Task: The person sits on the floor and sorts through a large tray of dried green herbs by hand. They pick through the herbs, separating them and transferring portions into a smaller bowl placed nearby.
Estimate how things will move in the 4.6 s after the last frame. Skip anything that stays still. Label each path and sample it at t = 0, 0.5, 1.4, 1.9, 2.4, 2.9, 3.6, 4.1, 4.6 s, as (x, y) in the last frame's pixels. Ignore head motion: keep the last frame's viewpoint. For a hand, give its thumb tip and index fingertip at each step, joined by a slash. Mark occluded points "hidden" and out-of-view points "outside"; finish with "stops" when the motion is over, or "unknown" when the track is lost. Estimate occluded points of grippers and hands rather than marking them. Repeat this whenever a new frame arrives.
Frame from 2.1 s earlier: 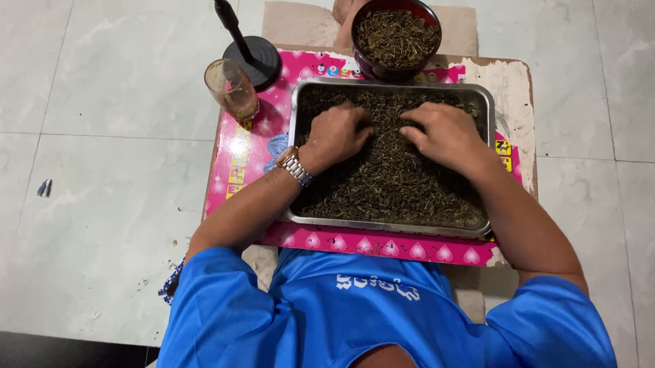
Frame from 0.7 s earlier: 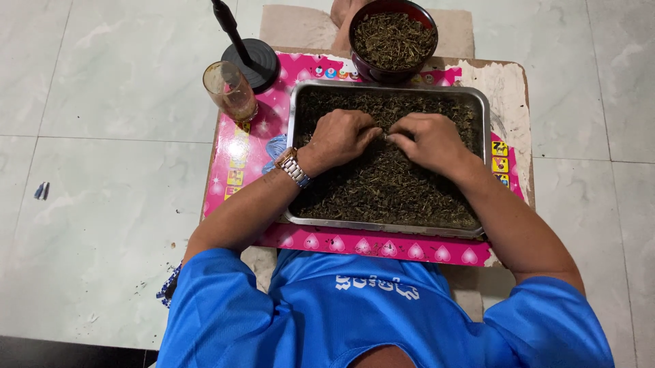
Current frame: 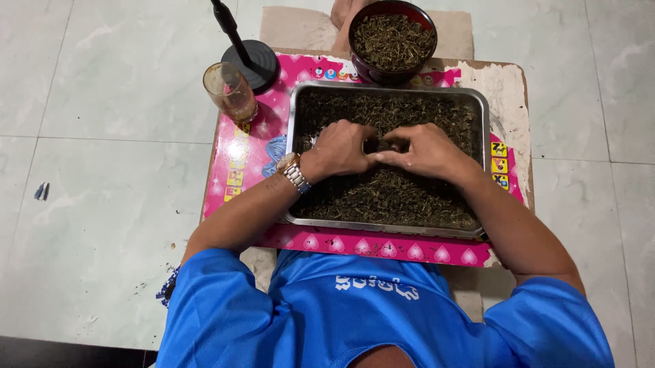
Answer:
left hand: (379, 155)/(373, 142) (378, 129)/(383, 116) (379, 158)/(375, 140) (373, 139)/(367, 134) (367, 150)/(369, 143) (364, 117)/(363, 117) (359, 126)/(360, 123) (361, 126)/(361, 122) (370, 135)/(365, 126)
right hand: (380, 158)/(385, 139) (397, 132)/(392, 110) (389, 147)/(388, 141) (392, 132)/(390, 126) (395, 147)/(393, 138) (407, 128)/(403, 121) (388, 138)/(389, 135) (390, 97)/(389, 93) (388, 124)/(390, 110)

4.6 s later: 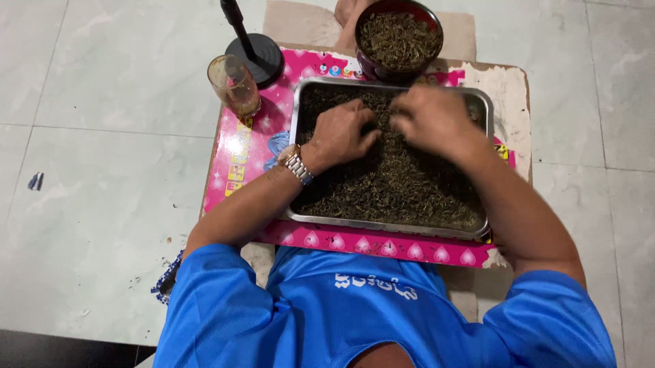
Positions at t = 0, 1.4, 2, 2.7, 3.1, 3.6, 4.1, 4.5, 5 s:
left hand: (375, 134)/(370, 125) (362, 134)/(360, 135) (368, 133)/(359, 130) (376, 153)/(374, 146) (377, 140)/(373, 136) (381, 140)/(380, 136) (367, 161)/(360, 132) (373, 189)/(387, 145) (347, 147)/(350, 140)
right hand: (394, 124)/(396, 110) (392, 134)/(389, 131) (400, 35)/(401, 14) (390, 151)/(389, 142) (391, 138)/(393, 134) (391, 144)/(392, 143) (406, 169)/(414, 140) (400, 186)/(389, 143) (430, 133)/(424, 117)

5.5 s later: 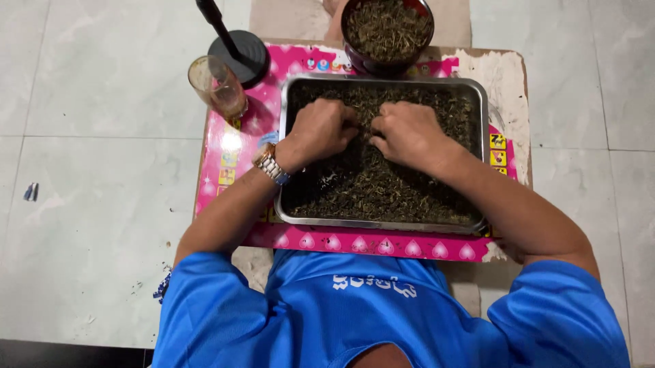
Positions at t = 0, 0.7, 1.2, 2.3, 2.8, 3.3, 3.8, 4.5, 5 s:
left hand: (350, 132)/(351, 127) (364, 136)/(361, 132) (366, 135)/(360, 129) (349, 124)/(351, 121) (347, 124)/(349, 122) (349, 125)/(353, 122) (341, 118)/(346, 114) (337, 124)/(339, 117) (337, 125)/(339, 116)
right hand: (374, 138)/(379, 133) (384, 125)/(386, 123) (414, 17)/(411, 25) (370, 131)/(369, 129) (367, 134)/(370, 130) (403, 27)/(403, 32) (386, 86)/(382, 81) (358, 110)/(359, 107) (360, 117)/(362, 110)

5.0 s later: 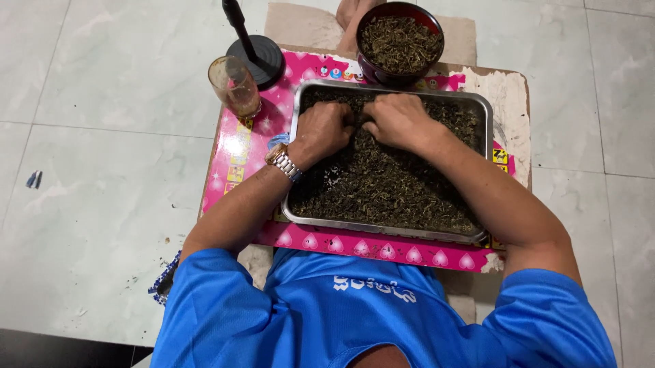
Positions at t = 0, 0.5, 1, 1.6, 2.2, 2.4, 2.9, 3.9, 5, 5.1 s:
left hand: (346, 131)/(349, 123) (346, 131)/(349, 122) (345, 128)/(350, 124) (345, 128)/(345, 121) (346, 127)/(345, 120) (346, 127)/(345, 121) (343, 126)/(347, 123) (351, 128)/(349, 130) (365, 147)/(363, 139) (362, 145)/(362, 139)
right hand: (369, 124)/(371, 118) (374, 111)/(377, 110) (404, 40)/(399, 31) (364, 114)/(361, 111) (367, 114)/(370, 112) (382, 100)/(378, 100) (390, 80)/(386, 74) (391, 116)/(387, 115) (384, 144)/(386, 137) (385, 145)/(387, 140)

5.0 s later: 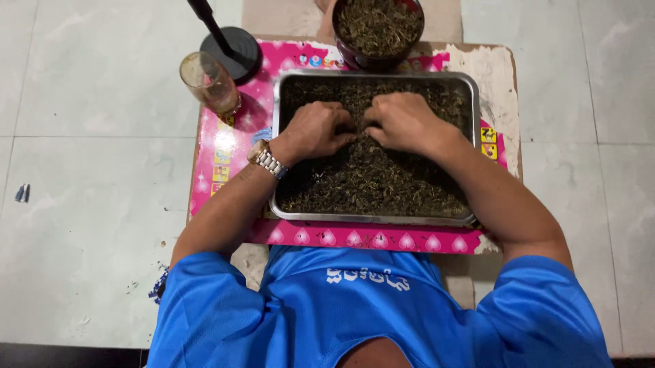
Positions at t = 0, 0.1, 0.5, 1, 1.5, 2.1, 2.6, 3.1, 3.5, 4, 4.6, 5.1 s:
left hand: (350, 136)/(348, 127) (347, 134)/(347, 127) (350, 128)/(348, 125) (349, 124)/(346, 122) (339, 116)/(343, 113) (336, 115)/(336, 111) (337, 116)/(339, 113) (361, 134)/(356, 120) (355, 122)/(352, 118) (350, 113)/(351, 113) (345, 108)/(341, 104) (366, 146)/(368, 125)
right hand: (370, 131)/(371, 123) (370, 133)/(372, 126) (377, 130)/(381, 129) (387, 97)/(391, 101) (386, 85)/(378, 76) (356, 111)/(358, 111) (384, 88)/(385, 84) (366, 113)/(357, 106) (360, 116)/(346, 100) (361, 109)/(360, 112) (375, 60)/(377, 44) (373, 138)/(370, 117)

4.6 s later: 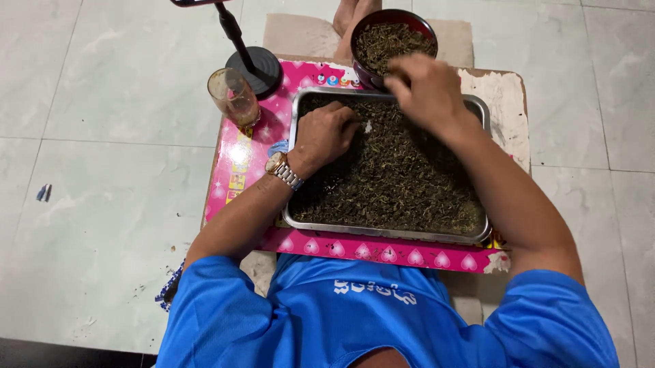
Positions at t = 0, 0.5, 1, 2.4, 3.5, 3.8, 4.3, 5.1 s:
left hand: (358, 126)/(355, 122) (377, 163)/(380, 142) (356, 142)/(358, 141) (369, 141)/(367, 137) (350, 112)/(356, 117) (356, 108)/(353, 117) (352, 144)/(351, 137) (350, 136)/(354, 132)
right hand: (389, 82)/(391, 68) (385, 155)/(382, 135) (406, 147)/(404, 142) (396, 141)/(400, 142) (389, 110)/(387, 106) (386, 127)/(389, 124) (398, 146)/(400, 146) (404, 130)/(407, 126)

